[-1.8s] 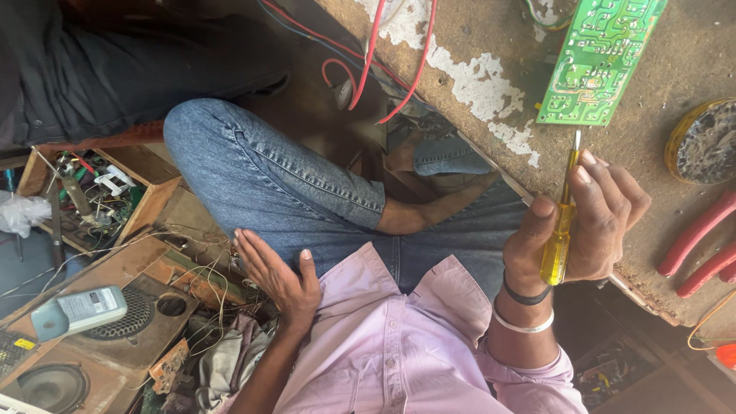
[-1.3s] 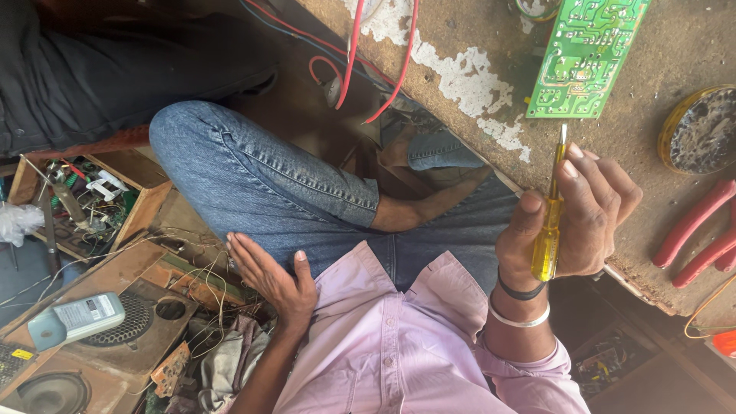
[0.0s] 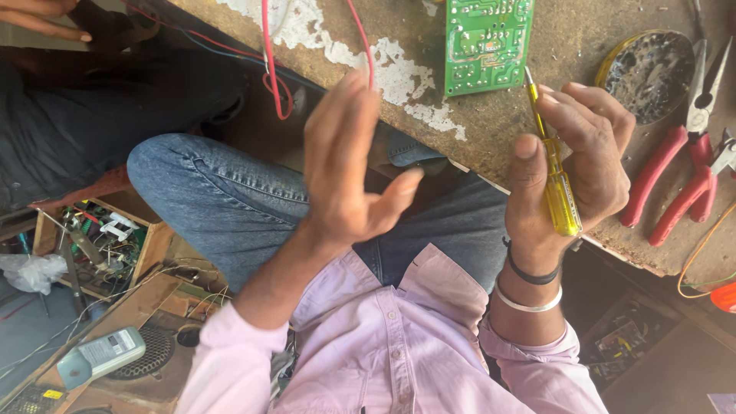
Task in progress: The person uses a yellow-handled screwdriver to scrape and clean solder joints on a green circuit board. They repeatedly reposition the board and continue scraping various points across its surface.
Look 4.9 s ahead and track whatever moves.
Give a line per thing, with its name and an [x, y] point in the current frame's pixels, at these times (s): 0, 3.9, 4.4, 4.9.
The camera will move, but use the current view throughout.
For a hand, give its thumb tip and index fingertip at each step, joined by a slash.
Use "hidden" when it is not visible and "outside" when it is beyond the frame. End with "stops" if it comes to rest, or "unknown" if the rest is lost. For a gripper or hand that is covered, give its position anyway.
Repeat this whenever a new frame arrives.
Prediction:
yellow-handled screwdriver: [553, 159] [542, 189] [523, 182] [523, 179]
small green circuit board: [489, 32] hidden [474, 70] [471, 70]
right hand: [513, 133]/[542, 101] [505, 160]/[510, 144] [494, 157]/[494, 139] [495, 156]/[491, 135]

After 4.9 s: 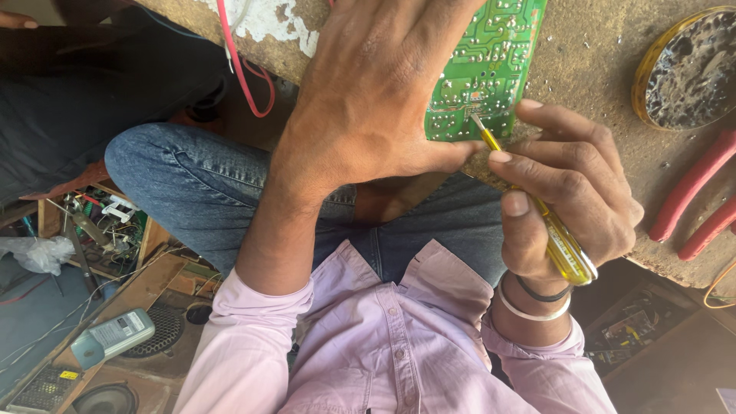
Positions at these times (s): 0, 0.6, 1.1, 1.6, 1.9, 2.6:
yellow-handled screwdriver: [541, 207] [533, 210] [614, 201] [563, 202] [642, 195] [630, 160]
right hand: [507, 181]/[504, 150] [499, 187]/[495, 159] [605, 204]/[619, 167] [525, 201]/[560, 178] [636, 196]/[648, 170] [607, 184]/[655, 134]

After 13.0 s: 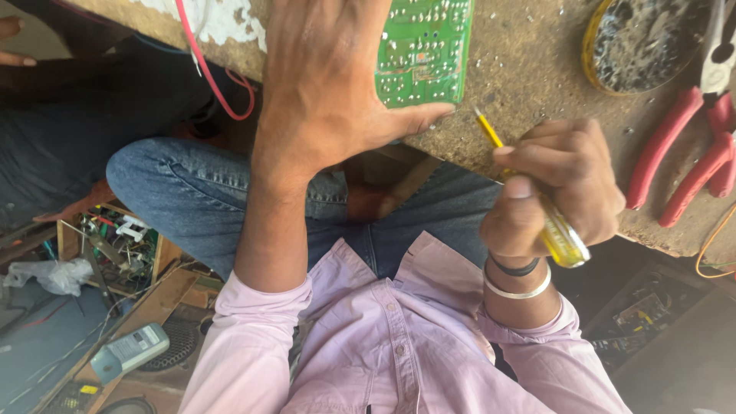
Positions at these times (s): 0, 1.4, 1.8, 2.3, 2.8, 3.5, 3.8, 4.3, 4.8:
yellow-handled screwdriver: [536, 193] [500, 125] [486, 133] [519, 104] [564, 103] [481, 108] [490, 102] [535, 180] [556, 204]
small green circuit board: [423, 40] [419, 64] [408, 65] [413, 75] [444, 60] [396, 43] [384, 23] [424, 58] [454, 24]
left hand: [433, 107]/outside [432, 140]/outside [419, 145]/outside [418, 162]/outside [418, 150]/outside [436, 83]/outside [445, 91]/outside [453, 103]/outside [499, 92]/outside
right hand: [516, 170]/[514, 148] [446, 121]/[469, 98] [430, 126]/[453, 102] [440, 111]/[487, 78] [479, 99]/[535, 91] [422, 128]/[460, 83] [443, 107]/[473, 94] [601, 222]/[550, 103] [522, 200]/[564, 175]

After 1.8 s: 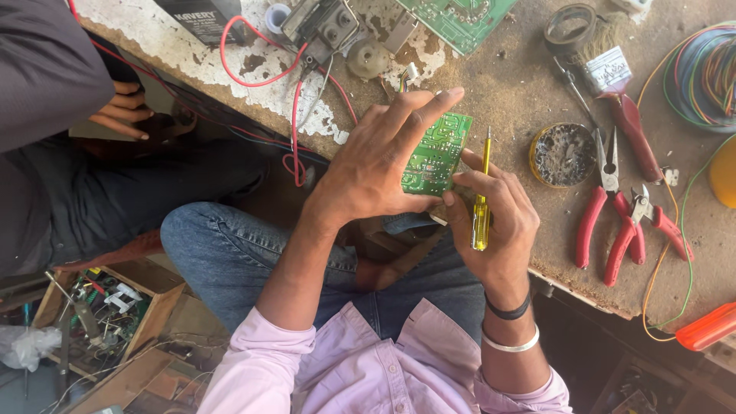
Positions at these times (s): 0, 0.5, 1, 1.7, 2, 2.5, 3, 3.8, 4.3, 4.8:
yellow-handled screwdriver: [482, 195] [501, 179] [526, 181] [478, 180] [481, 181] [514, 226] [530, 251] [501, 227] [489, 221] [488, 226]
small green circuit board: [435, 153] [438, 158] [456, 152] [427, 141] [419, 131] [443, 151] [460, 135] [455, 149] [454, 147] [459, 151]
left hand: [435, 206]/[452, 90] [434, 216]/[446, 87] [436, 207]/[444, 75] [449, 166]/[425, 74] [453, 172]/[414, 59] [457, 180]/[455, 77] [486, 175]/[449, 69] [468, 191]/[475, 88] [465, 190]/[471, 89] [466, 200]/[481, 90]
right hand: [445, 191]/[461, 175] [452, 182]/[481, 163] [475, 177]/[509, 173] [439, 193]/[465, 165] [450, 183]/[470, 176] [556, 243]/[518, 182] [506, 249]/[532, 230] [500, 237]/[502, 204] [488, 234]/[486, 197] [484, 235]/[490, 200]

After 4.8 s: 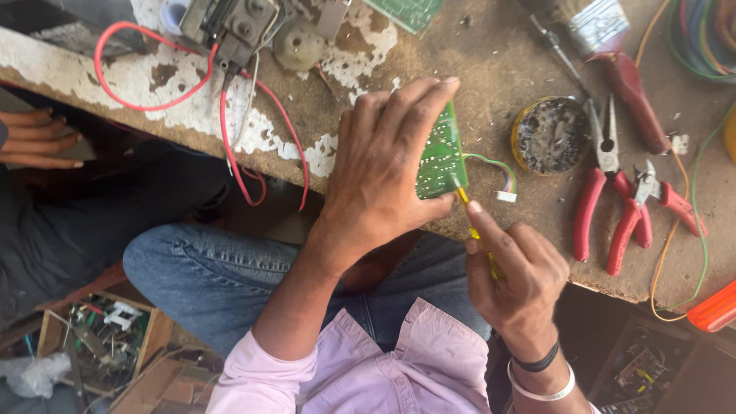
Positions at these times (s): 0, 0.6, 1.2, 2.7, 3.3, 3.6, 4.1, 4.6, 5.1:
yellow-handled screwdriver: [478, 230] [480, 222] [450, 231] [438, 227] [439, 231] [438, 230] [433, 232] [431, 229] [437, 230]
small green circuit board: [435, 149] [421, 144] [420, 150] [418, 145] [415, 146] [415, 145] [417, 144] [403, 147] [415, 141]
left hand: [451, 201]/[451, 75] [440, 191]/[398, 76] [436, 194]/[405, 96] [423, 195]/[390, 99] [424, 196]/[388, 99] [426, 196]/[385, 102] [424, 195]/[384, 101] [418, 200]/[373, 107] [433, 190]/[395, 80]
right hand: [476, 238]/[478, 201] [478, 233]/[475, 193] [453, 240]/[444, 206] [437, 234]/[429, 204] [443, 241]/[435, 207] [442, 239]/[434, 204] [433, 233]/[423, 206] [432, 241]/[424, 207] [439, 243]/[433, 200]

